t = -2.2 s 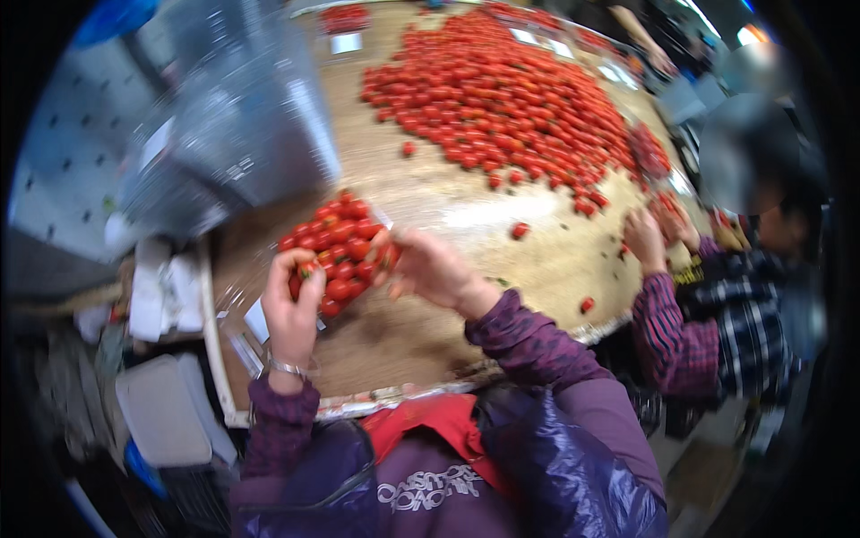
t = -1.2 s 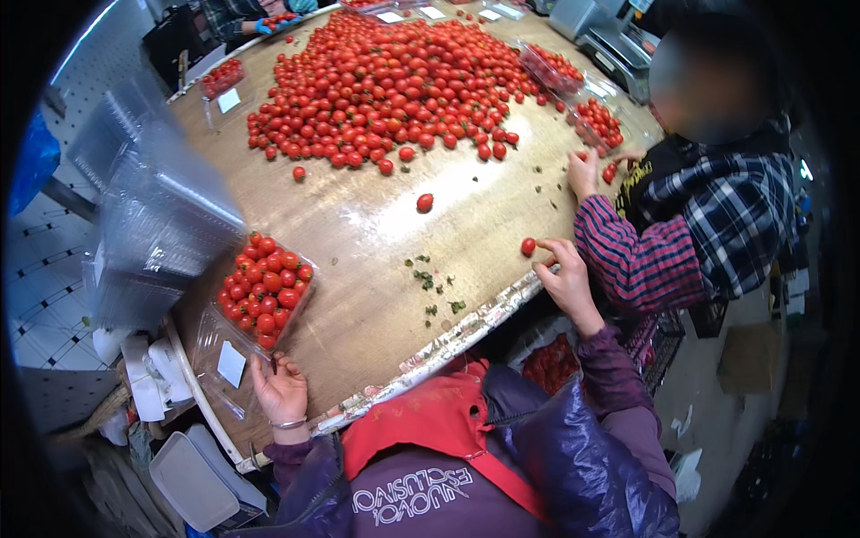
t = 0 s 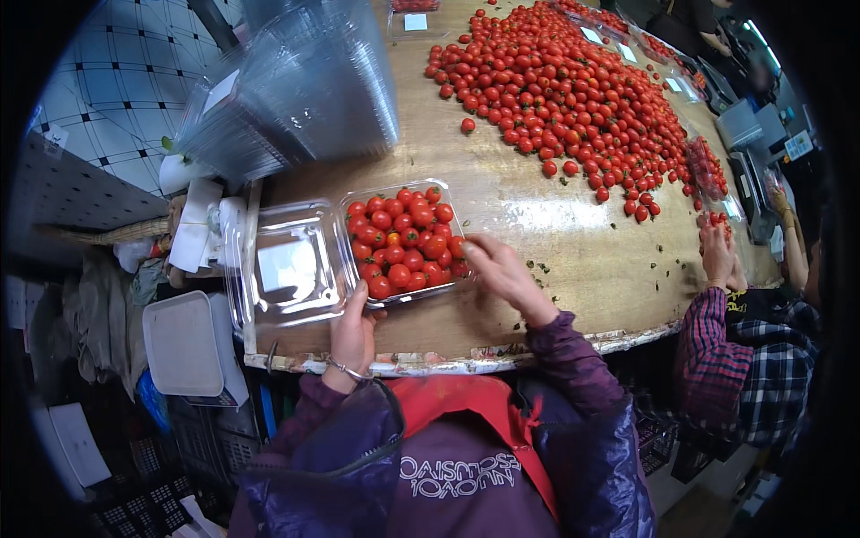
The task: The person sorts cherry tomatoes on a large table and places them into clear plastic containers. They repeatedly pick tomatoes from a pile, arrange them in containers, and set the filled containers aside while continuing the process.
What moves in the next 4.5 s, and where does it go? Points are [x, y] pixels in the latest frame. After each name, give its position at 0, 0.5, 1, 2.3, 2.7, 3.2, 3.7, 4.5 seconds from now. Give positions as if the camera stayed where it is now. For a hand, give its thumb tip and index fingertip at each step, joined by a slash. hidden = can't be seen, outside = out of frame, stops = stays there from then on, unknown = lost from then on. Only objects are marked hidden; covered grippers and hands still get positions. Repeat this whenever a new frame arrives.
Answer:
clear plastic clamshell container: [398, 245] [393, 250] [397, 246] [404, 270] [407, 268] [405, 265] stops
red cherry tomato: [458, 247] [417, 246] hidden hidden hidden hidden hidden hidden
left hand: [357, 284]/[353, 264] [357, 282]/[356, 265] [370, 284]/[362, 265] [357, 301]/[355, 278] [357, 299]/[357, 276] [356, 297]/[357, 272] [351, 290]/[356, 268] [355, 285]/[366, 271]
right hand: [468, 247]/[469, 238] [431, 254]/[428, 235] [403, 285]/[396, 254] [570, 103]/[576, 98] [570, 114]/[577, 108] [623, 128]/[622, 132] [621, 121]/[622, 119] [611, 151]/[621, 154]

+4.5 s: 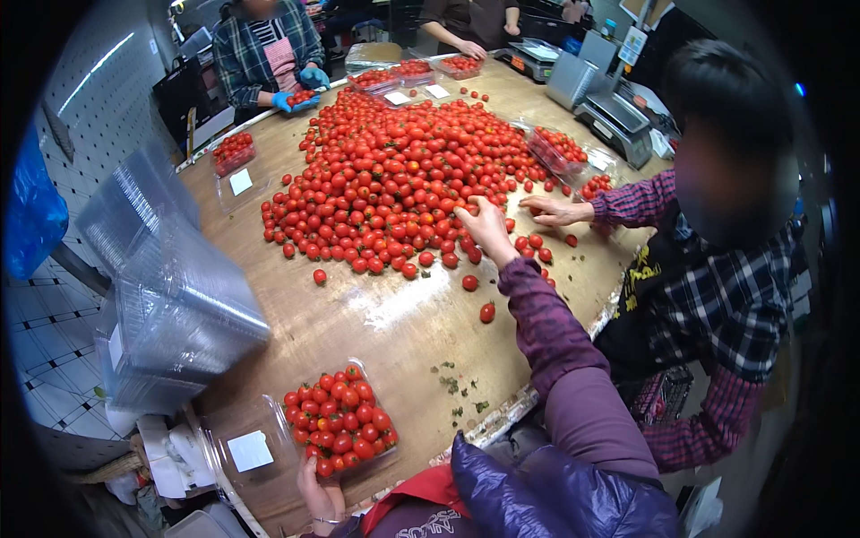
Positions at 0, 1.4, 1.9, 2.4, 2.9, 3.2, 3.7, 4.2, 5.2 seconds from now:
clear plastic clamshell container: [335, 422] [436, 378] [468, 334] [563, 149] [605, 160] [613, 171] [630, 164] [660, 157] hidden
left hand: [310, 461]/[312, 443] [394, 403]/[382, 378] [412, 363]/[407, 333] [375, 375]/[363, 354] [386, 389]/[372, 368] [393, 391]/[376, 369] [365, 380]/[352, 357] [303, 320]/[291, 308] [334, 203]/[321, 192]
right hand: [456, 213]/[467, 207] [481, 397]/[470, 358] [516, 349]/[495, 333] [584, 178]/[570, 168] [624, 177]/[616, 174] [633, 186]/[621, 182] [637, 172]/[624, 172] [487, 201]/[498, 189] [342, 203]/[347, 186]

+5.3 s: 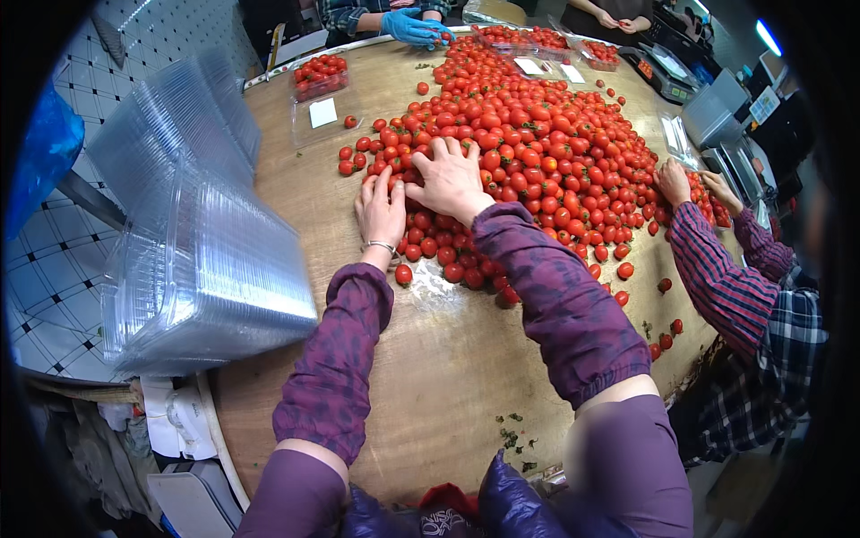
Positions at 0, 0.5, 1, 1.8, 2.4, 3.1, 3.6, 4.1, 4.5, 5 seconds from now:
clear plastic clamshell container: hidden hidden hidden hidden hidden hidden [168, 301] [197, 278] [143, 239] [535, 452]
heap of cherry tomatoes: [430, 204] [493, 262] [529, 311] [511, 336] [547, 340] [524, 354] stops
red cherry tomato: hidden hidden hidden hidden hidden [480, 203] [494, 221] [596, 328] hidden hidden
left hand: [401, 183]/[389, 166] [482, 246]/[455, 210] [520, 330]/[504, 278] [511, 384]/[506, 322] [551, 382]/[555, 337] [263, 418]/[251, 386] [200, 321]/[183, 301] [166, 312]/[167, 307] [74, 277]/[76, 253] [406, 506]/[431, 514]
right hand: [412, 183]/[422, 161] [487, 220]/[491, 202] [541, 282]/[548, 247] [521, 365]/[526, 333] [504, 216]/[499, 200] [485, 214]/[491, 208] [493, 213]/[497, 218] [603, 310]/[585, 302] [645, 456]/[640, 456] [628, 484]/[625, 486]

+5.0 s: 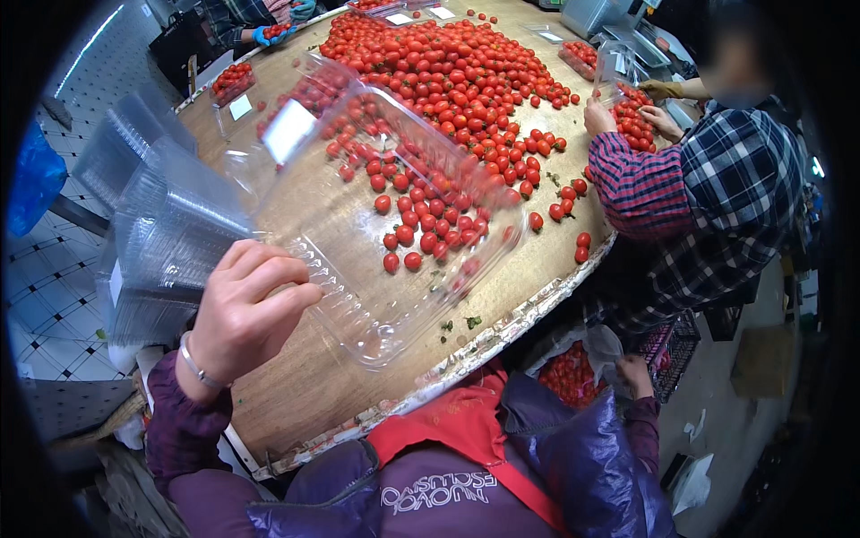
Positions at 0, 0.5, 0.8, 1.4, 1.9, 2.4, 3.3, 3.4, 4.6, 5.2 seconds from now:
clear plastic clamshell container: [383, 222] [333, 289] [338, 287] [334, 290] [345, 290] [346, 297] [329, 262] [326, 261] [314, 251] [314, 251]
pair of cherry tomatoes: hidden hidden hidden [443, 141] [349, 220] [326, 283] stops
red cherry tomato: hidden hidden hidden hidden hidden hidden [512, 250] [527, 269] hidden hidden
left hand: [296, 297]/[308, 289] [280, 322]/[284, 298] [297, 297]/[279, 269] [293, 314]/[273, 289] [299, 309]/[278, 285] [304, 318]/[281, 295] [283, 280]/[267, 258] [280, 276]/[264, 255] [434, 263]/[424, 218] [453, 251]/[437, 220]
right hand: [618, 360]/[617, 364] [453, 188]/[455, 173] [425, 176]/[435, 162] [437, 148]/[449, 140] [352, 231]/[356, 230] [313, 159]/[320, 162] [515, 259]/[505, 252] [531, 277]/[521, 270] [470, 259]/[472, 222] [457, 231]/[457, 225]

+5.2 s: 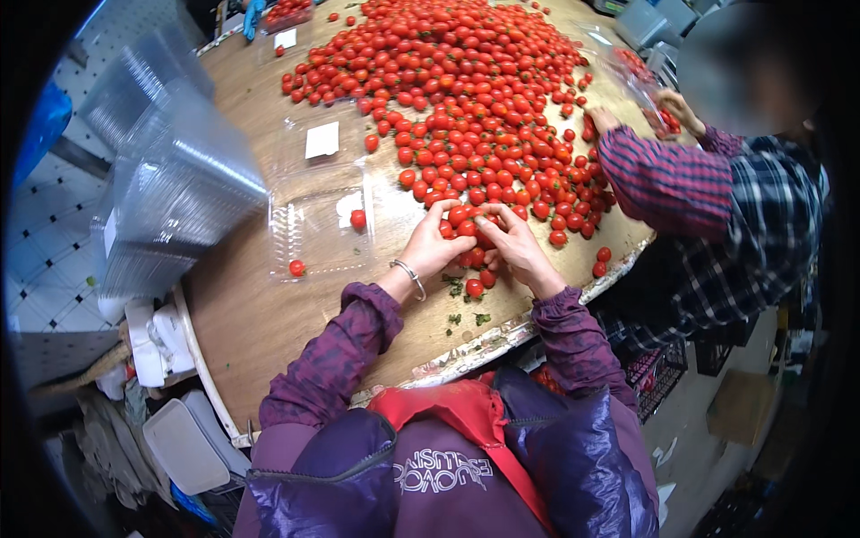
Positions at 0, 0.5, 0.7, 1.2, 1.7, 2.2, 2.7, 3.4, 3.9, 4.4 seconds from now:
handful of cherry tomatoes: [464, 223] [326, 208] [327, 216] [327, 216] [327, 216] [327, 216] [327, 216] hidden hidden hidden
handful of cherry tomatoes: hidden hidden hidden [466, 199] [468, 197] [461, 205] [418, 204] [328, 222] stops
left hand: [471, 239]/[458, 203] [335, 212]/[318, 192] [333, 230]/[315, 196] [448, 259]/[459, 235] [427, 215]/[417, 166] [450, 231]/[445, 185] [427, 222]/[414, 183] [332, 231]/[313, 189] [458, 254]/[441, 198] [474, 241]/[463, 190]
right hand: [478, 218]/[478, 211] [353, 208]/[348, 191] [412, 224]/[407, 209] [476, 278]/[477, 258] [502, 219]/[519, 185] [462, 225]/[463, 190] [429, 196]/[424, 185] [406, 134]/[412, 114] [474, 207]/[478, 185] [485, 219]/[492, 197]

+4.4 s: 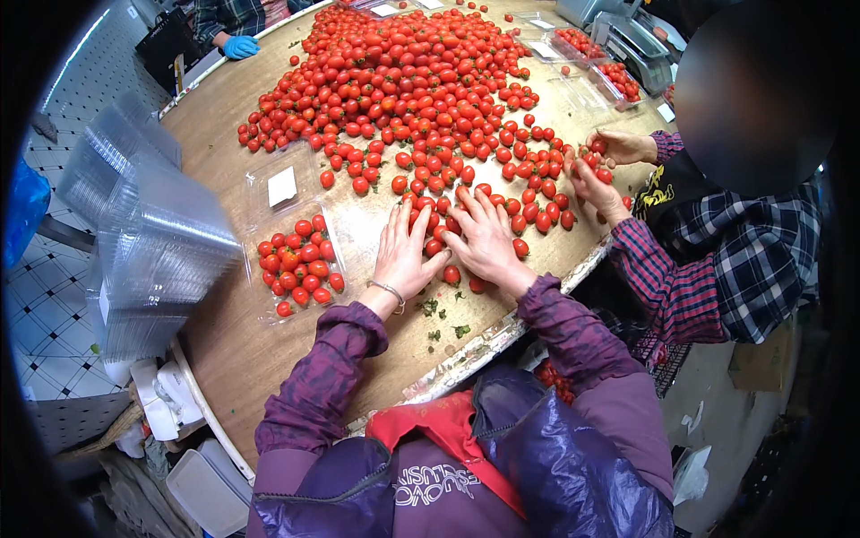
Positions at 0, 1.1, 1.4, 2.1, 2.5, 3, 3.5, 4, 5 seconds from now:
handful of cherry tomatoes: hidden [442, 220] [442, 220] [442, 220] [466, 221] [449, 214] [385, 232] [295, 252] [309, 255]
left hand: [443, 253]/[423, 205] [409, 263]/[399, 222] [407, 248]/[398, 210] [424, 241]/[419, 207] [439, 251]/[430, 200] [433, 236]/[442, 196] [397, 256]/[386, 214] [310, 268]/[291, 230] [420, 297]/[426, 253]
right hand: [449, 230]/[453, 207] [478, 247]/[455, 237] [484, 259]/[469, 247] [558, 322]/[561, 301] [486, 242]/[493, 201] [452, 228]/[454, 202] [391, 225]/[388, 218] [306, 238]/[308, 219] [587, 359]/[589, 349]

